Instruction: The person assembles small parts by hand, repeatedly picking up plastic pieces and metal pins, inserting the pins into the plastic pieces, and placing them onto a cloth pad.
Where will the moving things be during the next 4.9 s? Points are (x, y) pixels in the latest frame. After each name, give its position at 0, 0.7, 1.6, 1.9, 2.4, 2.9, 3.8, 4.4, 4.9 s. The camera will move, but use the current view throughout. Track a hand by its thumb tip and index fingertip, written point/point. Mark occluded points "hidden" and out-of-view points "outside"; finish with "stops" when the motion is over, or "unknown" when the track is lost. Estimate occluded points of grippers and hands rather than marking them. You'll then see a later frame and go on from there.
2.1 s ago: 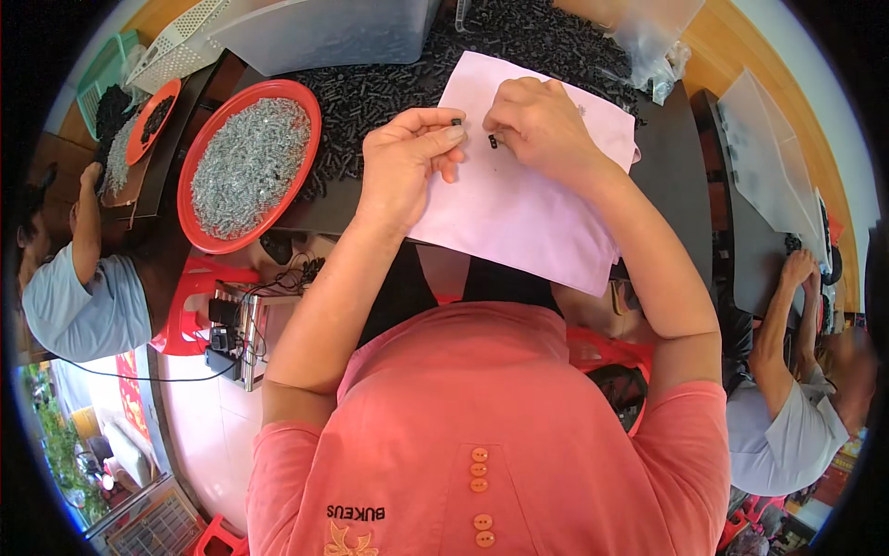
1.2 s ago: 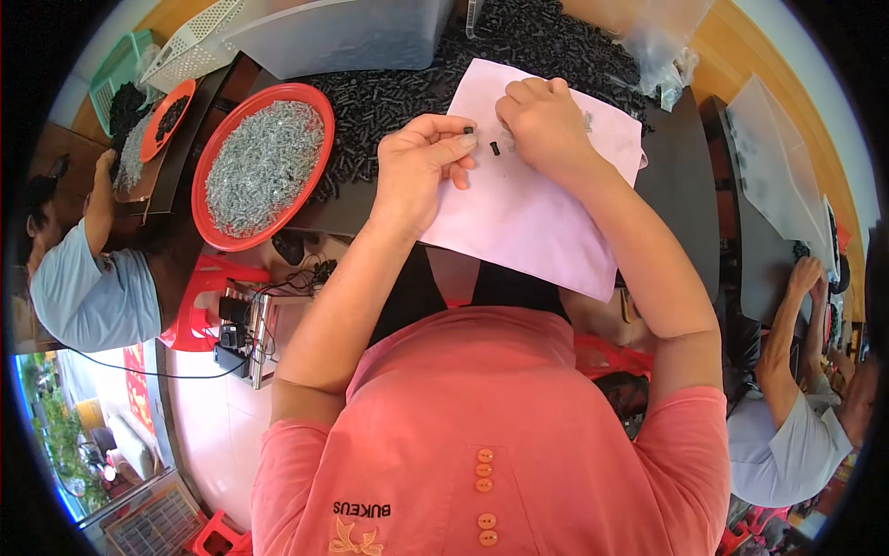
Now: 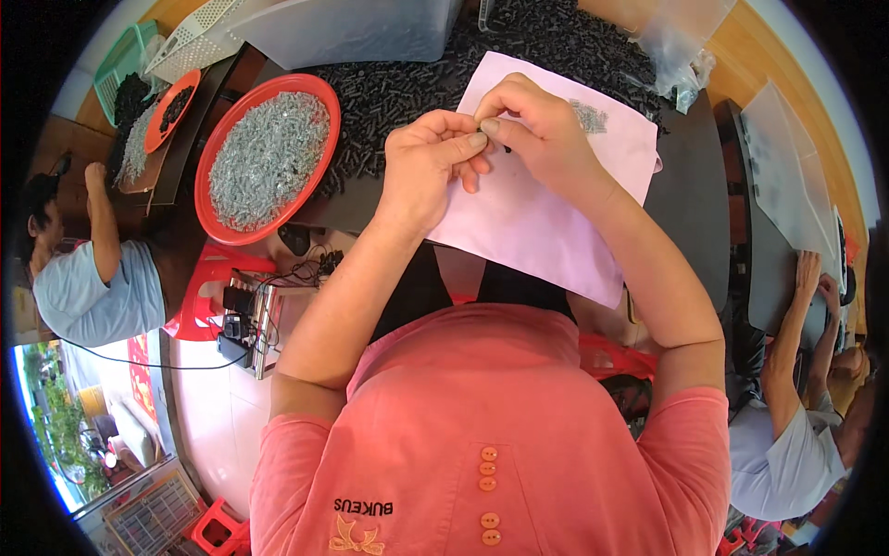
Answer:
small black plastic piece: (507, 149) (503, 146) (496, 133) (493, 133) (492, 135) (491, 139) (484, 125) (481, 118) (487, 126)
right hand: (490, 126)/(487, 121) (513, 143)/(507, 142) (508, 131)/(500, 125) (509, 132)/(496, 128) (509, 132)/(496, 132) (506, 137)/(496, 135) (508, 125)/(483, 105) (488, 136)/(482, 110) (488, 145)/(498, 128)

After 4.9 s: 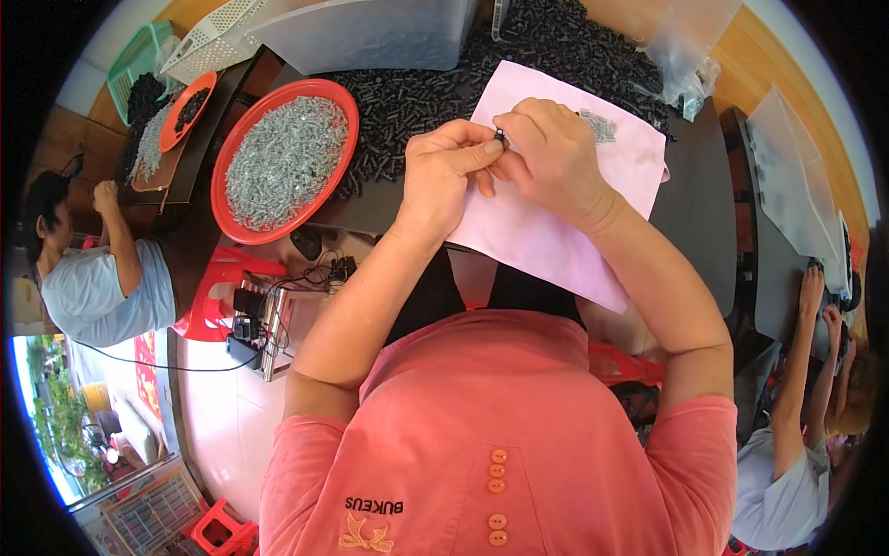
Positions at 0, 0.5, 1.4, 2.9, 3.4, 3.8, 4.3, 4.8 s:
small black plastic piece: hidden hidden hidden hidden hidden (519, 134) (508, 163) (508, 163)
left hand: (496, 143)/(500, 144) (491, 137)/(493, 140) (385, 40)/(380, 32) (457, 193)/(457, 176) (531, 142)/(540, 148) (520, 144)/(523, 145) (507, 179)/(497, 160) (503, 182)/(497, 163)
right hand: (500, 153)/(510, 136) (489, 155)/(499, 128) (553, 99)/(559, 82) (522, 156)/(513, 141) (526, 119)/(525, 99) (551, 115)/(543, 105) (539, 146)/(531, 137) (526, 140)/(523, 132)

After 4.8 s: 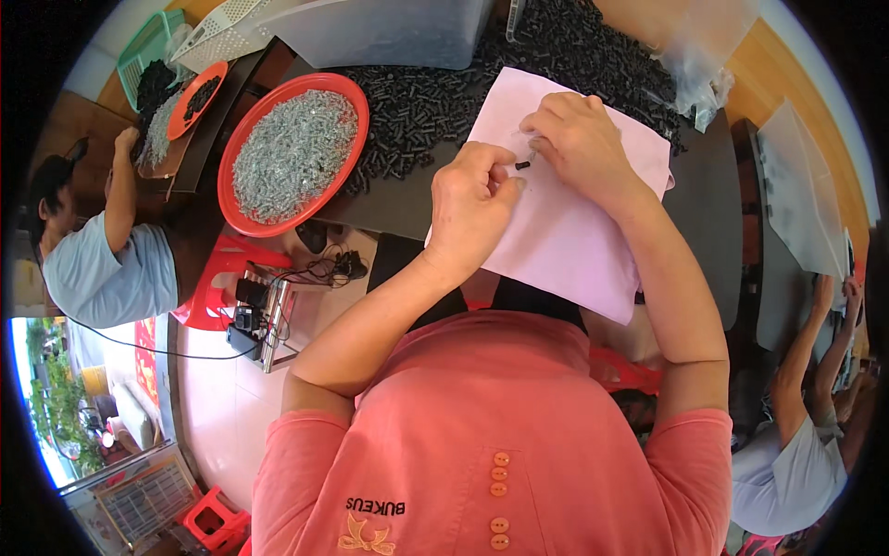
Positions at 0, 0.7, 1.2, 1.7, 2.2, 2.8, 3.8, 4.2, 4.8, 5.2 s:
left hand: (515, 185)/(509, 166) (519, 197)/(515, 178) (518, 197)/(514, 178) (513, 169)/(510, 158) (522, 198)/(523, 180) (504, 135)/(513, 149) (487, 124)/(486, 125) (462, 114)/(463, 85) (462, 118)/(467, 99) (475, 93)/(494, 73)
right hand: (540, 143)/(537, 136) (524, 135)/(523, 128) (532, 129)/(529, 127) (540, 126)/(527, 112) (537, 140)/(525, 134) (525, 147)/(519, 136) (535, 138)/(531, 123) (539, 136)/(539, 134) (538, 147)/(542, 143) (534, 146)/(539, 144)

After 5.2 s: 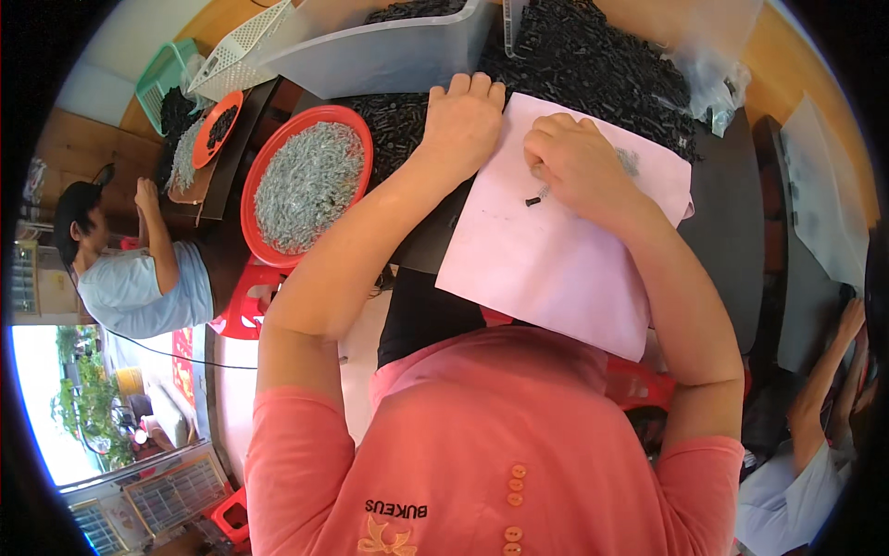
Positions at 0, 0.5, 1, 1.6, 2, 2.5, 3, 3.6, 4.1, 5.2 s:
left hand: (479, 113)/(496, 90) (456, 155)/(465, 131) (439, 152)/(437, 129) (387, 282)/(387, 268) (373, 273)/(349, 243) (386, 270)/(362, 238) (403, 258)/(384, 224) (442, 228)/(426, 191) (458, 177)/(447, 135) (455, 109)/(456, 97)

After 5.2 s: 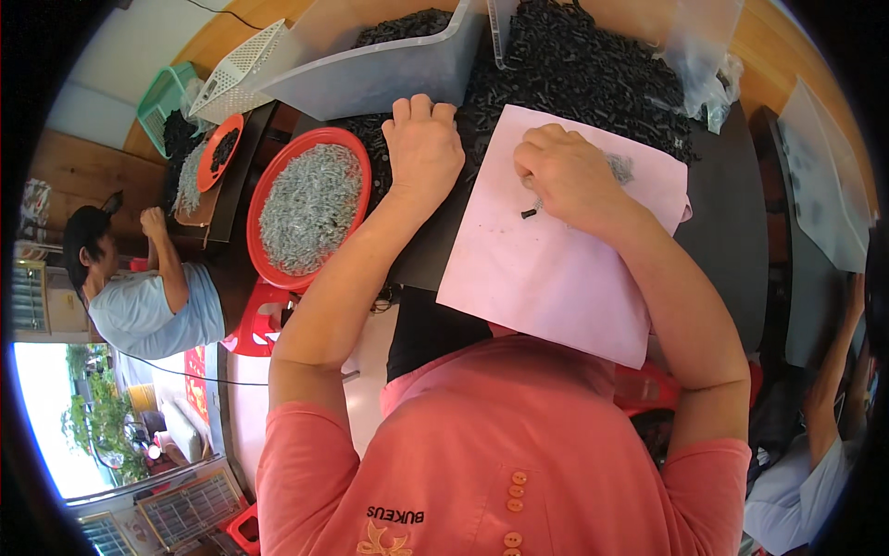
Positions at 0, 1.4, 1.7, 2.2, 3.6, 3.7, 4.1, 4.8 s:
small black plastic piece: (528, 214) (528, 214) (528, 214) (528, 214) (488, 178) (479, 182) stops
small black plastic piece: hidden (494, 137) (505, 152) (506, 165) (487, 190) (486, 191) (489, 197) (483, 191)
left hand: (450, 125)/(451, 113) (489, 140)/(485, 134) (505, 159)/(508, 148) (506, 169)/(510, 167) (486, 199)/(489, 192) (486, 199)/(489, 191) (486, 202)/(489, 196) (480, 197)/(483, 192)
right hand: (533, 181)/(533, 179) (535, 144)/(537, 140) (530, 153)/(526, 146) (522, 172)/(510, 162) (498, 179)/(493, 167) (492, 181)/(487, 173) stops

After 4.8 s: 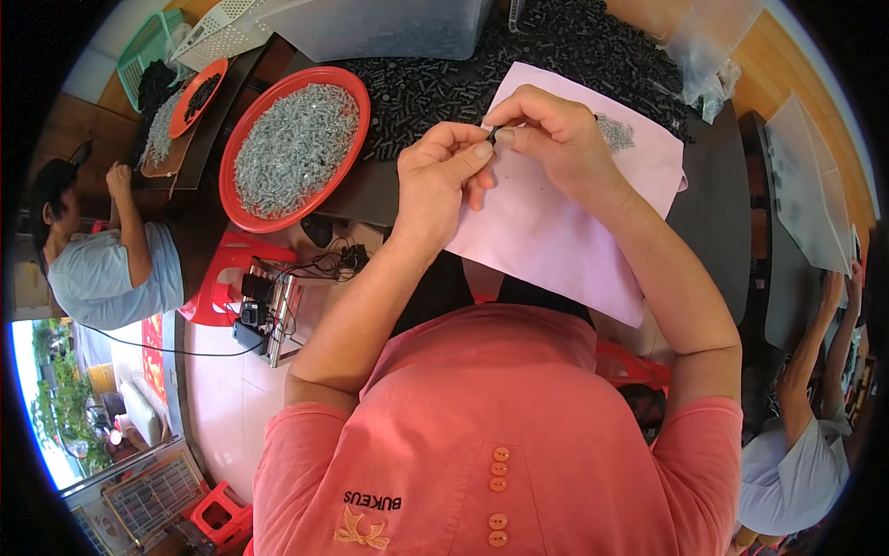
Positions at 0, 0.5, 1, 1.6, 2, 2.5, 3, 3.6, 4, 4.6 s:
left hand: (486, 144)/(489, 142) (487, 148)/(489, 145) (484, 151)/(484, 147) (485, 154)/(485, 148) (487, 154)/(486, 149) (485, 157)/(484, 152) (483, 151)/(484, 148) (490, 148)/(492, 152) (489, 138)/(491, 143) (504, 145)/(508, 157)
right hand: (504, 135)/(495, 124) (504, 137)/(508, 132) (495, 135)/(487, 135) (503, 144)/(501, 136) (496, 138)/(490, 139) (506, 143)/(498, 136) (497, 153)/(495, 144) (494, 141)/(490, 135) (488, 155)/(491, 119) (505, 165)/(519, 153)

